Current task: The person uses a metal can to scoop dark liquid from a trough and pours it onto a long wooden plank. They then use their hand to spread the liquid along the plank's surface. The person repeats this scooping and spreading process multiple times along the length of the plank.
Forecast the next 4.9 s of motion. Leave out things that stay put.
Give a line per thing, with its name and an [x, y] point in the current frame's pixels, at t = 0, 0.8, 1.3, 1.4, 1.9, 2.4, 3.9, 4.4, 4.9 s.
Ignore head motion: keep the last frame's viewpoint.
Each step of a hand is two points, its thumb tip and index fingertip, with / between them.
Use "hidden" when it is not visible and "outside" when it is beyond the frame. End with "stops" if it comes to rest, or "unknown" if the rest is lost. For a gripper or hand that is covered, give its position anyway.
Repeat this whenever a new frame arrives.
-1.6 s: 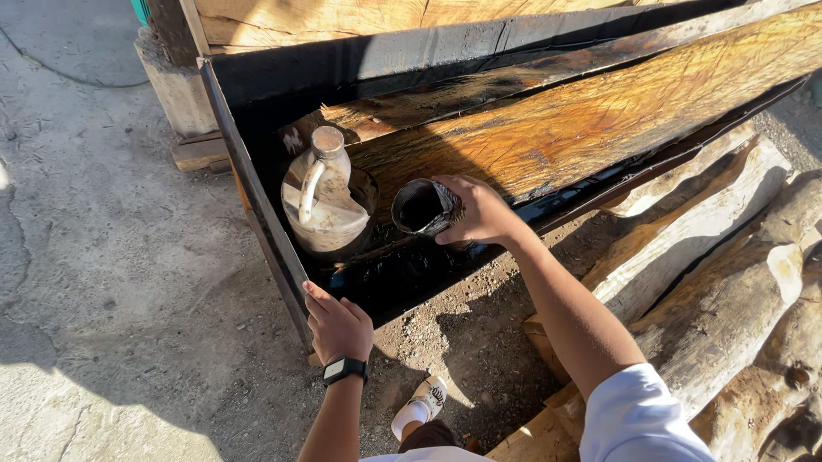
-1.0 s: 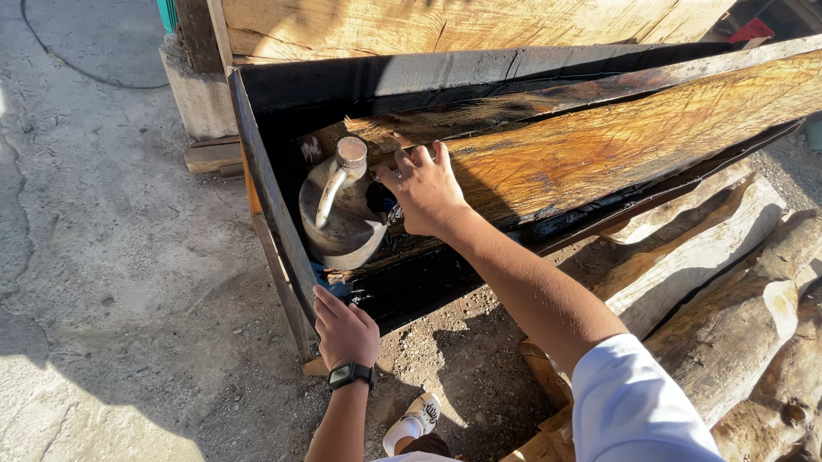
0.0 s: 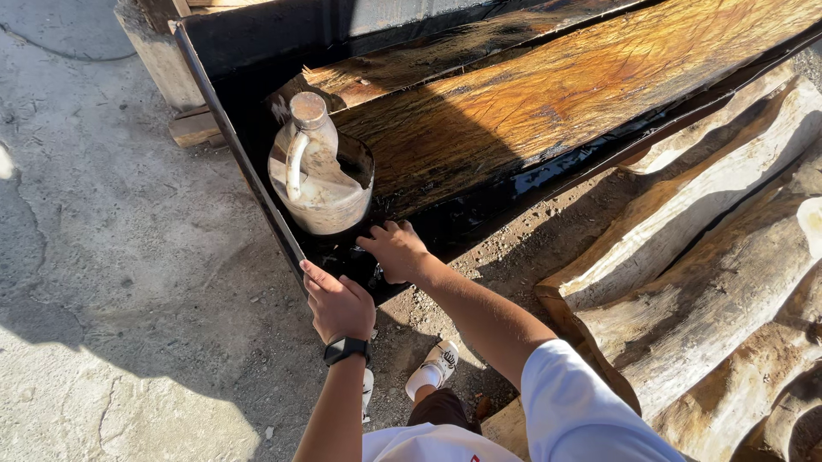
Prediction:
dark-stained metal can: [376, 264] [377, 252] [417, 177] [413, 161] [371, 157] [412, 222] [392, 188] [413, 164] [379, 161]
right hand: [390, 274]/[358, 240] [405, 271]/[372, 226] [431, 213]/[423, 141] [425, 196]/[417, 119] [411, 161]/[366, 111] [433, 247]/[407, 191] [408, 224]/[398, 162] [420, 195]/[409, 124] [408, 173]/[373, 114]

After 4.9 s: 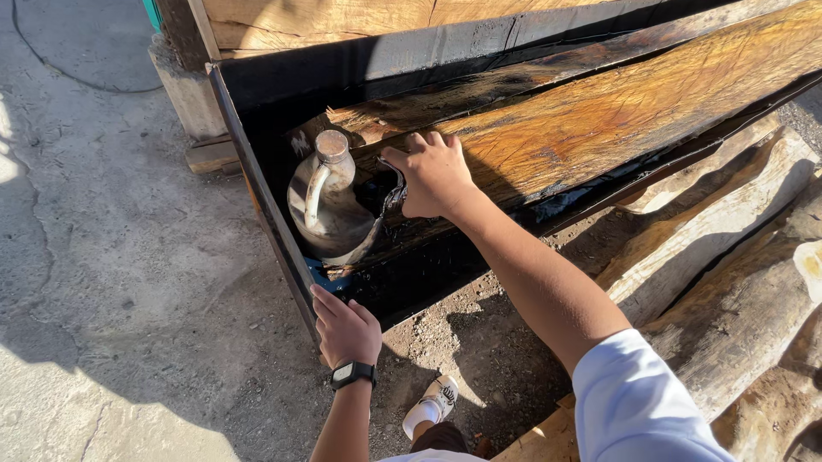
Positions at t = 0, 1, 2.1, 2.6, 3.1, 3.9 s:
dark-stained metal can: [388, 194] [383, 292] [410, 218] [399, 184] [384, 189] [415, 196]
left hand: [351, 301]/[311, 285] [345, 306]/[302, 289] [328, 304]/[289, 290] [346, 296]/[305, 281] [353, 298]/[315, 283] [345, 310]/[300, 295]
right hand: [416, 206]/[384, 151] [401, 299]/[370, 265] [425, 251]/[419, 188] [415, 213]/[401, 147] [414, 196]/[378, 152] [401, 222]/[442, 187]

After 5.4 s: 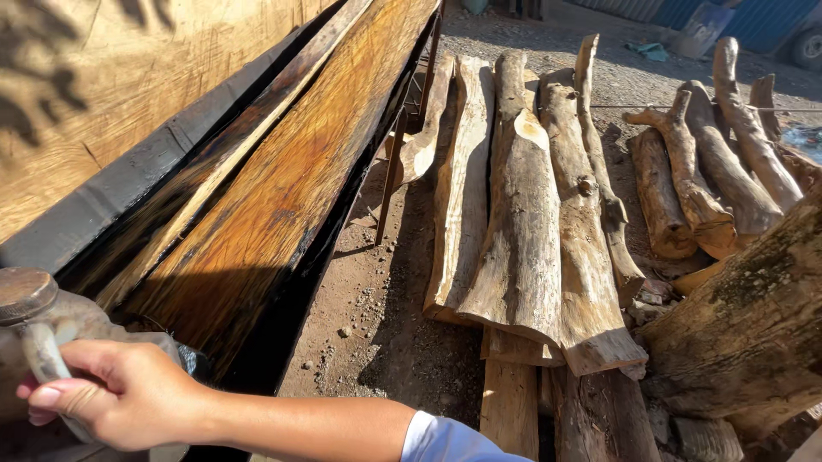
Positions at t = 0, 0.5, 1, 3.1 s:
cut-open white plastic jug with handle: [77, 366] [324, 171] [492, 127] [571, 31]
right hand: [47, 396]/[50, 397] [314, 159]/[294, 159] [494, 128]/[489, 129] [588, 21]/[583, 23]

